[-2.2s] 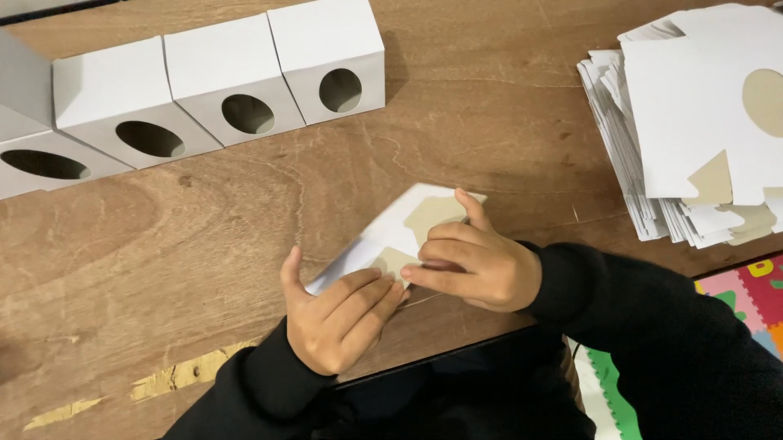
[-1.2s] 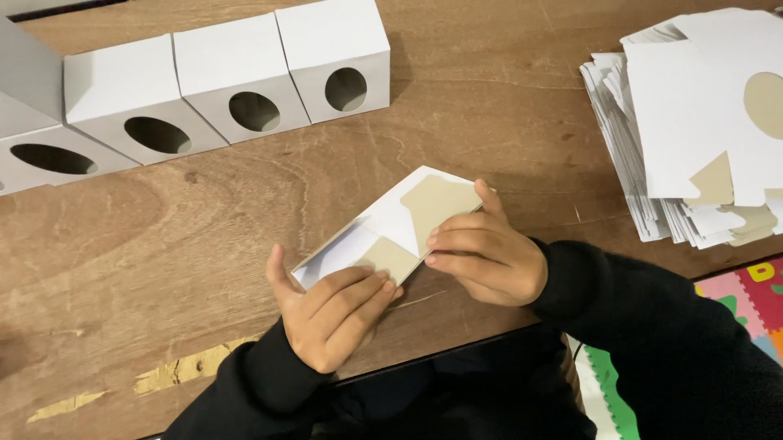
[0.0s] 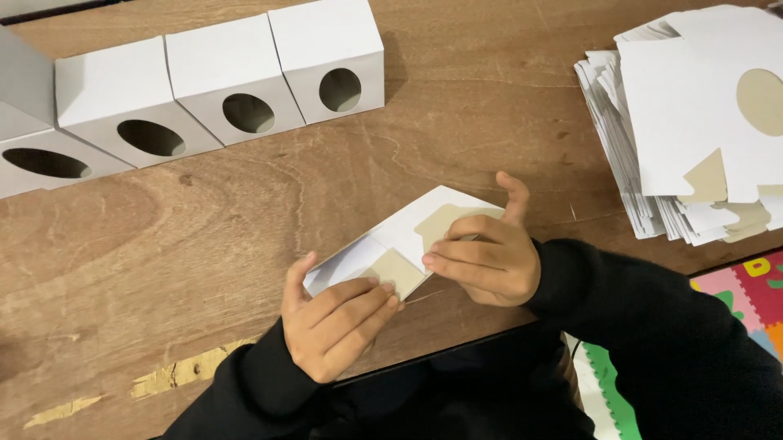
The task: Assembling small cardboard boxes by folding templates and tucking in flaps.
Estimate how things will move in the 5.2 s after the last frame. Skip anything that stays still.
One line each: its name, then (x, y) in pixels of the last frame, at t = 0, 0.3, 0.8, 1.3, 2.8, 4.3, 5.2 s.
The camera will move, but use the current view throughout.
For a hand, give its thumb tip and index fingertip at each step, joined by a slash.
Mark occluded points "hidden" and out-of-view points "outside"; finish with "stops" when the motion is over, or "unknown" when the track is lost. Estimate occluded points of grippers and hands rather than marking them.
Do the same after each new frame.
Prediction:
white and tan cardboard box template: (401, 244) (405, 228) (414, 230) (410, 242) (416, 247) (425, 247) (410, 243)
left hand: (391, 297)/(394, 300) (381, 269)/(385, 269) (410, 281)/(401, 271) (416, 332)/(377, 289) (407, 291)/(382, 289) (427, 318)/(398, 317) (413, 314)/(387, 306)
right hand: (449, 252)/(425, 260) (438, 240)/(422, 243) (434, 255)/(412, 262) (427, 262)/(411, 276) (450, 265)/(413, 272) (430, 287)/(417, 299) (435, 263)/(413, 279)

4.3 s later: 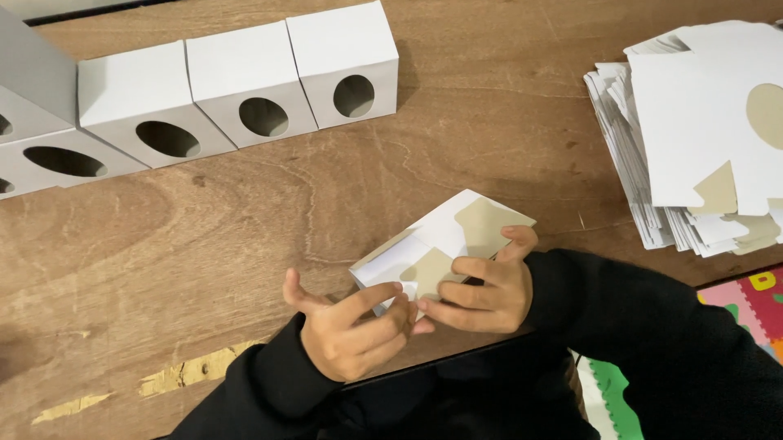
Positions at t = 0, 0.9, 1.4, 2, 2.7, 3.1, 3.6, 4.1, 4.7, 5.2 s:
white and tan cardboard box template: (436, 251) (421, 246) (415, 237) (413, 246) (411, 238) (420, 241) (421, 240) (422, 249) (421, 248) (430, 247)
left hand: (436, 321)/(407, 319) (423, 317)/(397, 308) (411, 292)/(396, 290) (405, 299)/(400, 286) (411, 281)/(385, 308) (412, 288)/(390, 292) (415, 303)/(396, 292) (412, 298)/(398, 290) (424, 309)/(400, 304) (431, 310)/(408, 314)
right hand: (440, 290)/(427, 302) (446, 266)/(423, 282) (464, 260)/(428, 271) (447, 252)/(417, 270) (442, 265)/(414, 270) (470, 251)/(420, 264) (472, 253)/(425, 266) (466, 263)/(428, 266) (454, 278)/(426, 286) (435, 283)/(427, 301)

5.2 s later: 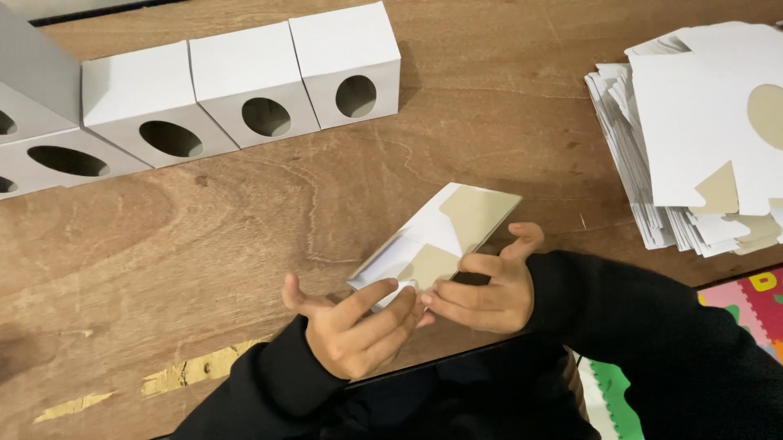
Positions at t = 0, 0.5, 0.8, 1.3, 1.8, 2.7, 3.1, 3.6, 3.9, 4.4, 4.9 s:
white and tan cardboard box template: (432, 247) (434, 248) (431, 250) (427, 253) (420, 249) (406, 255) (415, 251) (410, 255) (394, 249) (398, 261) (384, 184)
left hand: (433, 310)/(410, 313) (425, 316)/(407, 308) (416, 313)/(402, 307) (420, 306)/(404, 304) (415, 299)/(403, 296) (399, 282)/(403, 277) (412, 284)/(404, 273) (427, 302)/(404, 279) (409, 261)/(396, 263) (378, 268)/(376, 254) (244, 234)/(251, 203)
right hand: (437, 282)/(429, 301) (447, 294)/(423, 300) (466, 277)/(423, 289) (464, 264)/(422, 282) (478, 256)/(422, 271) (452, 250)/(436, 264) (439, 255)/(429, 264) (444, 255)/(439, 274) (445, 255)/(446, 242) (456, 238)/(459, 230) (506, 189)/(503, 198)

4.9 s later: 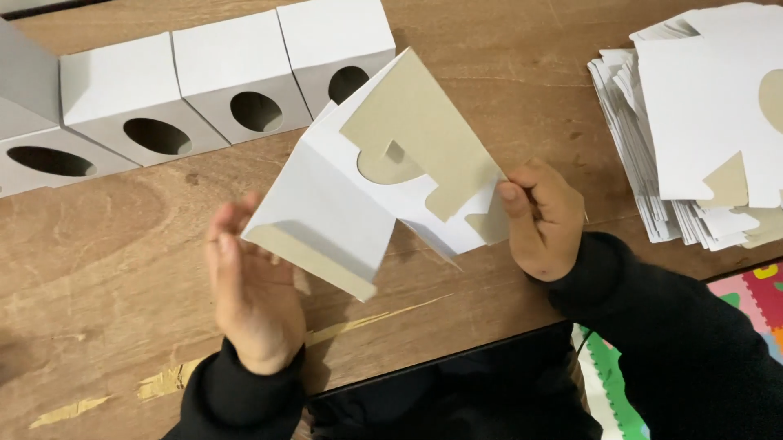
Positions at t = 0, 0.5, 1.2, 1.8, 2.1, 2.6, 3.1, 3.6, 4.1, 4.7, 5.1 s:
white and tan cardboard box template: (379, 181) (362, 232) (395, 281) (400, 297) (401, 300) (414, 322) (414, 306) (401, 281) (396, 270) (392, 238) (408, 224)
left hand: (232, 238)/(240, 204) (359, 273)/(271, 219) (378, 279)/(370, 251) (362, 274)/(353, 309) (360, 265)/(379, 263) (348, 249)/(332, 303) (371, 254)/(353, 307) (345, 251)/(328, 299) (359, 255)/(339, 298) (365, 261)/(341, 304) (390, 276)/(365, 308)
right hand: (507, 186)/(504, 194) (454, 261)/(431, 245) (434, 283)/(457, 240) (453, 279)/(421, 254) (434, 221)/(454, 249) (423, 236)/(455, 262) (438, 235)/(442, 266) (432, 256)/(438, 272) (434, 248)/(417, 254) (458, 236)/(426, 238) (459, 237)/(444, 210)

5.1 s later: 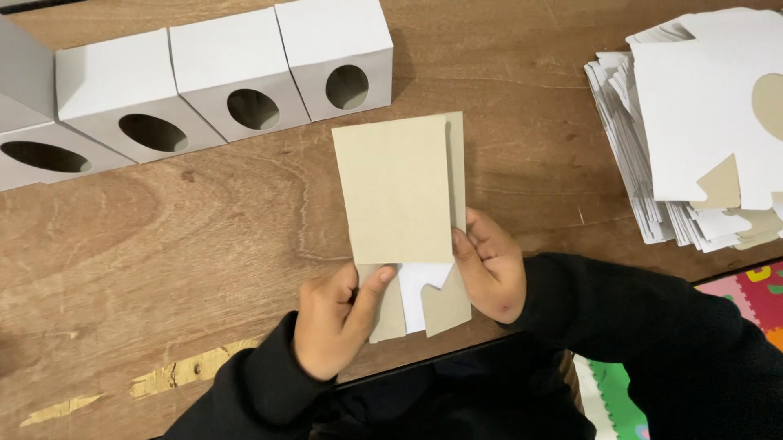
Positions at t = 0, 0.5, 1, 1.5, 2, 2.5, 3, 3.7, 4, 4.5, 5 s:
white and tan cardboard box template: (404, 224) (371, 186) (363, 170) (386, 204) (384, 205) (384, 208) (396, 259) (405, 277) (403, 288) (412, 302) (412, 287)
left hand: (386, 275)/(361, 307) (356, 263)/(336, 241) (365, 269)/(319, 226) (351, 277)/(315, 239) (320, 268)/(305, 235) (352, 331)/(351, 284) (351, 366)/(361, 297) (363, 330)/(359, 290) (361, 347)/(362, 303) (308, 435)/(363, 298) (365, 379)/(350, 264)
right hand: (455, 237)/(439, 209) (438, 250)/(440, 208) (440, 243)/(450, 197) (436, 260)/(435, 253) (450, 245)/(448, 248) (467, 240)/(463, 244) (489, 306)/(459, 260) (513, 290)/(449, 259) (464, 309)/(450, 277) (474, 319)/(443, 252) (528, 296)/(439, 253)

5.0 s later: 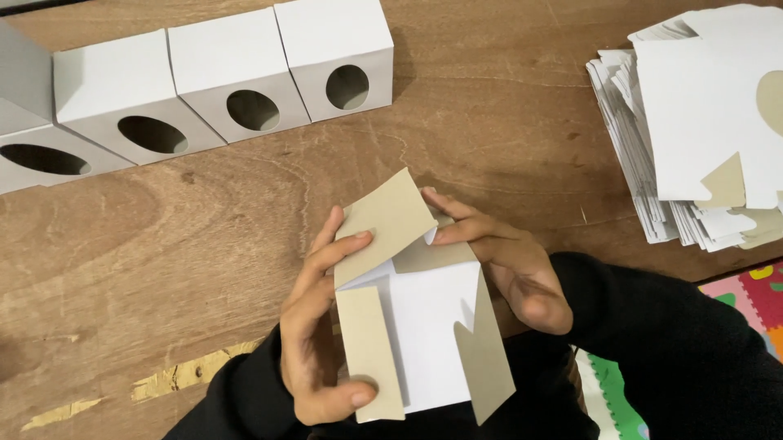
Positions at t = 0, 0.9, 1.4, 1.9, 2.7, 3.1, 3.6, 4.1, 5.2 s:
white and tan cardboard box template: (414, 296) (407, 280) (418, 309) (437, 324) (407, 315) (412, 313) (411, 313) (405, 318) (408, 299)
left hand: (367, 390)/(350, 274) (387, 335)/(374, 313) (391, 355)/(369, 296) (388, 325)/(392, 322) (402, 360)/(410, 352) (392, 365)/(412, 351) (411, 356)/(424, 361) (439, 399)/(424, 370) (442, 385)/(443, 374)
right hand: (531, 304)/(441, 260) (457, 302)/(451, 273) (471, 326)/(505, 292) (483, 360)/(466, 296) (468, 362)/(473, 348) (472, 354)/(471, 344) (461, 362)/(464, 359) (450, 375)/(461, 367) (430, 384)/(437, 373)

